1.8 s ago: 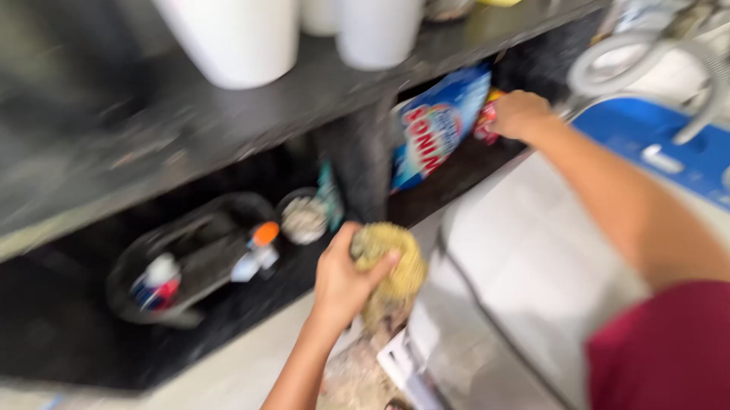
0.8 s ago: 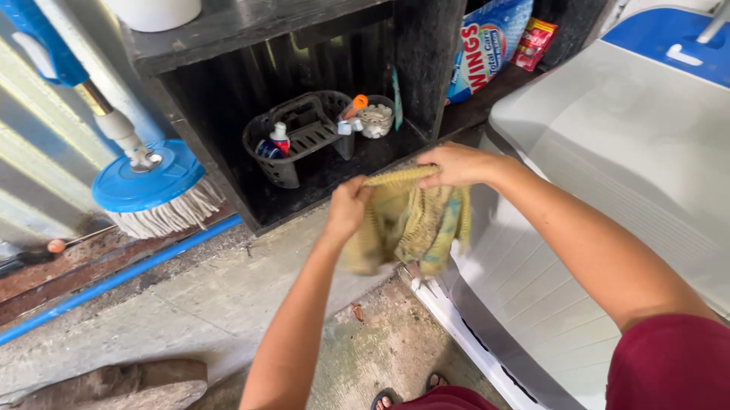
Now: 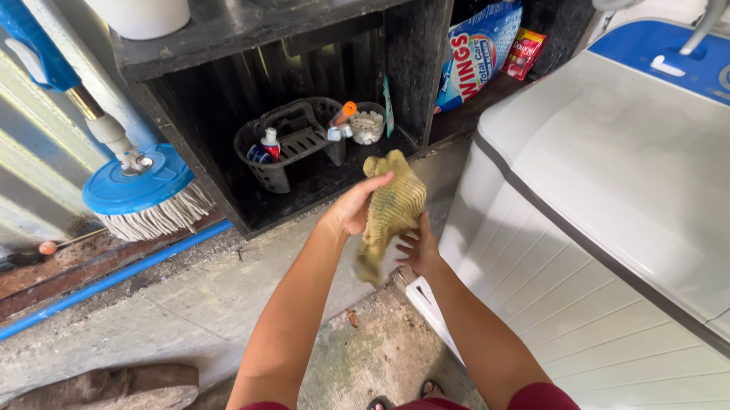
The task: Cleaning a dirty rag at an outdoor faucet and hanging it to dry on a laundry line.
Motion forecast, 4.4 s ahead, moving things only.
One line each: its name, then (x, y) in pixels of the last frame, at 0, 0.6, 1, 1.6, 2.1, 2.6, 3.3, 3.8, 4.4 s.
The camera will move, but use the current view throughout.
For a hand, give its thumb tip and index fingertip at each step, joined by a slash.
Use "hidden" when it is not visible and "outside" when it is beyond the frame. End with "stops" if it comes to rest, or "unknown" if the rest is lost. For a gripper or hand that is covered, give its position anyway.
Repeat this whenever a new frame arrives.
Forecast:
yellow rag: (391, 211) (400, 212) (401, 197) outside (640, 2) (560, 22) (553, 30) (595, 17) outside
left hand: (388, 173)/(407, 181) (370, 188)/(394, 203) (476, 174)/(473, 167) outside outside outside outside outside outside
right hand: (426, 210)/(406, 227) (443, 175)/(406, 177) (474, 191)/(398, 207) outside (627, 6)/(625, 4) (564, 5)/outside outside (603, 2)/(604, 7) outside

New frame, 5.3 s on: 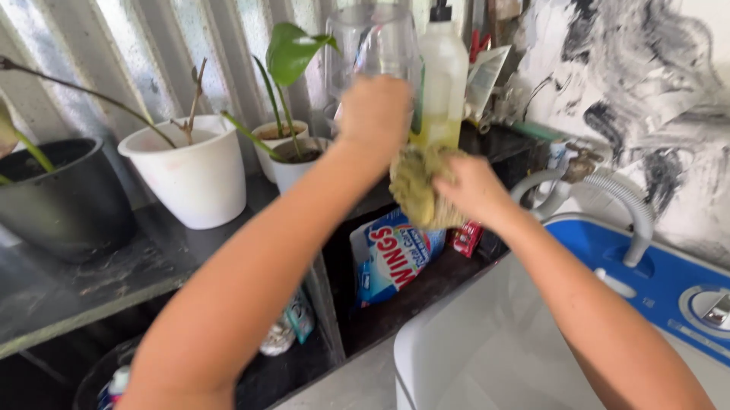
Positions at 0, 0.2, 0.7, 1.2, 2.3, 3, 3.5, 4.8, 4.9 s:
yellow rag: (424, 184) (412, 164) (414, 173) (412, 174) (406, 172) (409, 132) (409, 168) (412, 157) (396, 160)
clear plastic container with pebbles: (370, 63) (370, 63) (347, 82) (360, 82) (382, 67) (377, 44) (389, 61) (415, 60) (415, 60)
small gray pot with green leaf: (297, 163) (297, 163) (297, 163) (297, 163) (297, 163) (297, 163) (297, 163) (368, 102) (371, 104)
left hand: (391, 104)/(394, 105) (334, 129)/(335, 124) (351, 128)/(352, 109) (354, 119)/(355, 110) (372, 83)/(379, 79) (363, 65)/(370, 56) (377, 87)/(386, 82) (367, 62)/(374, 53) (366, 58)/(373, 49)
right hand: (437, 180)/(438, 158) (405, 157)/(424, 149) (389, 189)/(420, 158) (387, 191)/(418, 160) (398, 162)/(405, 159) (361, 164)/(374, 148) (410, 183)/(410, 153) (365, 148)/(373, 144) (343, 159)/(358, 162)

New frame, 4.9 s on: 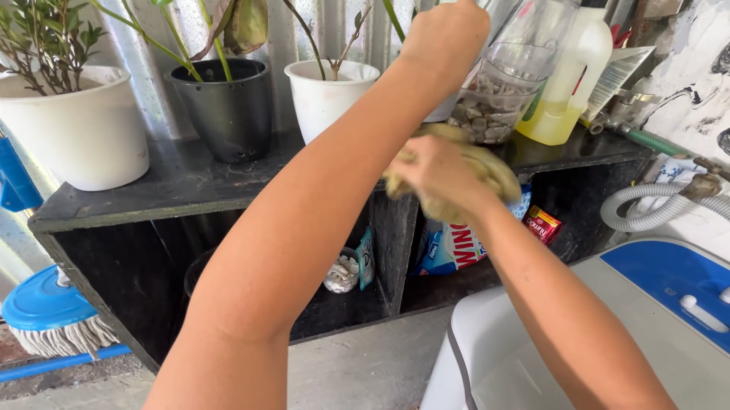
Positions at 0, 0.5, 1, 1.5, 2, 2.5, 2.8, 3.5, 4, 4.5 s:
yellow rag: (456, 171) (427, 184) (452, 171) (396, 191) (387, 200) (413, 191) (422, 190) (424, 180) (416, 172) (424, 198)
small gray pot with green leaf: (445, 105) (441, 103) (450, 95) (451, 92) (465, 134) (557, 116) stops
small cream pot with thin shoot: (350, 111) (350, 111) (350, 111) (350, 111) (350, 111) (431, 101) (436, 101) (441, 74) (434, 80) (429, 93)
left hand: (451, 49)/(462, 39) (454, 36)/(462, 33) (454, 46)/(463, 39) (468, 35)/(474, 28) (473, 114)/(480, 92) (418, 87)/(425, 83) (429, 87)/(430, 91) (438, 40)/(443, 32) (429, 47)/(437, 44) (433, 64)/(434, 63)
right hand: (398, 159)/(413, 163) (400, 162)/(399, 148) (419, 155)/(424, 147) (357, 187)/(357, 158) (361, 237)/(348, 211) (397, 170)/(414, 153) (416, 170)/(429, 170) (400, 123)/(398, 118) (379, 121)/(389, 120) (409, 168)/(422, 171)

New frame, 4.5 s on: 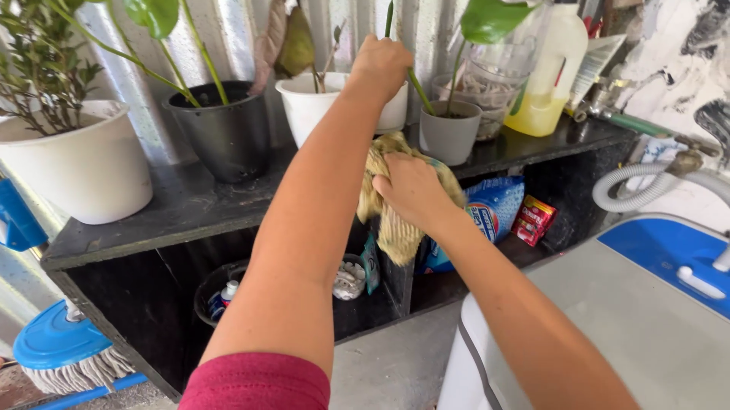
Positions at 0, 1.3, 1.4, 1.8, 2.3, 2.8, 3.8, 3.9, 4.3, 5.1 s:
yellow rag: (399, 205) (421, 206) (421, 202) (414, 175) (432, 179) (424, 191) (482, 202) (475, 202) (428, 137) (421, 159)
small cream pot with thin shoot: (394, 105) (458, 105) stops
white pot with wilted plant: (310, 106) (411, 96) (420, 81) (450, 57) (448, 64) (447, 92) (409, 128) (414, 129) (405, 117) (403, 120)
left hand: (395, 77)/(397, 76) (388, 89)/(385, 66) (399, 68)/(397, 42) (439, 31)/outside (435, 41)/(434, 14) (435, 71)/(431, 47) (391, 118)/(386, 94) (391, 112)/(387, 96) (400, 84)/(395, 91) (405, 88)/(400, 94)
right hand: (382, 178)/(394, 179) (400, 178)/(404, 162) (397, 164)/(405, 159) (352, 134)/(352, 120) (404, 151)/(403, 146) (382, 172)/(381, 129) (481, 159)/(489, 133) (461, 149)/(487, 115) (406, 121)/(433, 94) (430, 135)/(428, 120)

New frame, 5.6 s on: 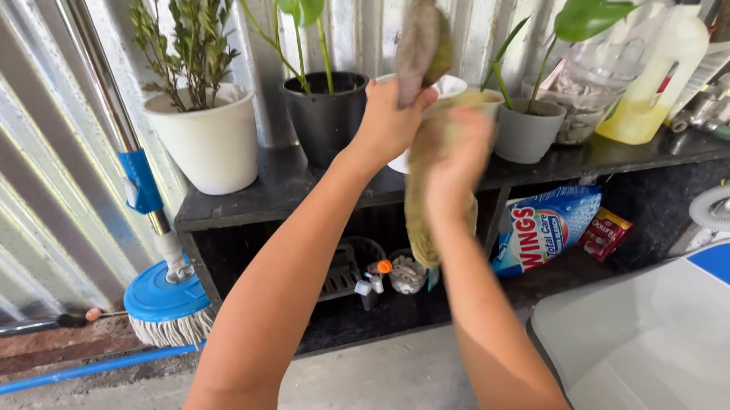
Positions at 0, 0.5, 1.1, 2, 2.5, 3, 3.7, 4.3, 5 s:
yellow rag: (431, 171) (426, 164) (461, 160) (418, 174) (410, 172) (395, 164) (412, 154) (446, 186) (449, 230)
white pot with wilted plant: (416, 123) (419, 120) (411, 131) (392, 126) (401, 122) (392, 108) (393, 122) (406, 123) (408, 136)
left hand: (431, 91)/(429, 95) (431, 94)/(425, 101) (439, 101)/(435, 94) (429, 81)/(422, 87) (433, 81)/(428, 83) (425, 79)/(423, 81) (431, 87)/(429, 85) (427, 90)/(433, 82) (402, 101)/(409, 95)
right hand: (449, 131)/(459, 115) (444, 115)/(477, 88) (491, 115)/(505, 99) (430, 114)/(446, 98) (419, 131)/(446, 107) (403, 131)/(403, 112) (424, 122)/(442, 94) (452, 148)/(468, 114) (436, 188)/(438, 164)

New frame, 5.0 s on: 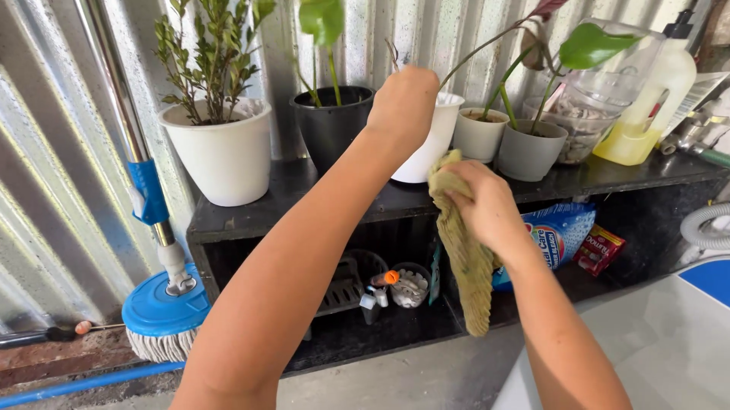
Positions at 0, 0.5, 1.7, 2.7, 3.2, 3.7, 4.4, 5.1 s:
yellow rag: (463, 233) (525, 231) (507, 219) (470, 178) (369, 145) (367, 154) (392, 156) (430, 170)
white pot with wilted plant: (430, 139) (441, 139) (441, 131) (440, 65) stops
black pot with green plant: (332, 125) (332, 125) (332, 125) (395, 95) (367, 69) (374, 74) (354, 95) (371, 94)
left hand: (416, 103)/(423, 97) (414, 115)/(422, 107) (442, 118)/(412, 74) (397, 85)/(375, 66) (370, 71)/(343, 65) (375, 74)/(345, 67) (336, 83)/(324, 62) (351, 82)/(338, 67)
right hand: (450, 191)/(451, 167) (504, 126)/(495, 111) (467, 147)/(475, 135) (455, 151)/(459, 129) (394, 77)/(417, 61) (384, 100)/(409, 74) (409, 75)/(404, 61) (417, 66)/(394, 72)

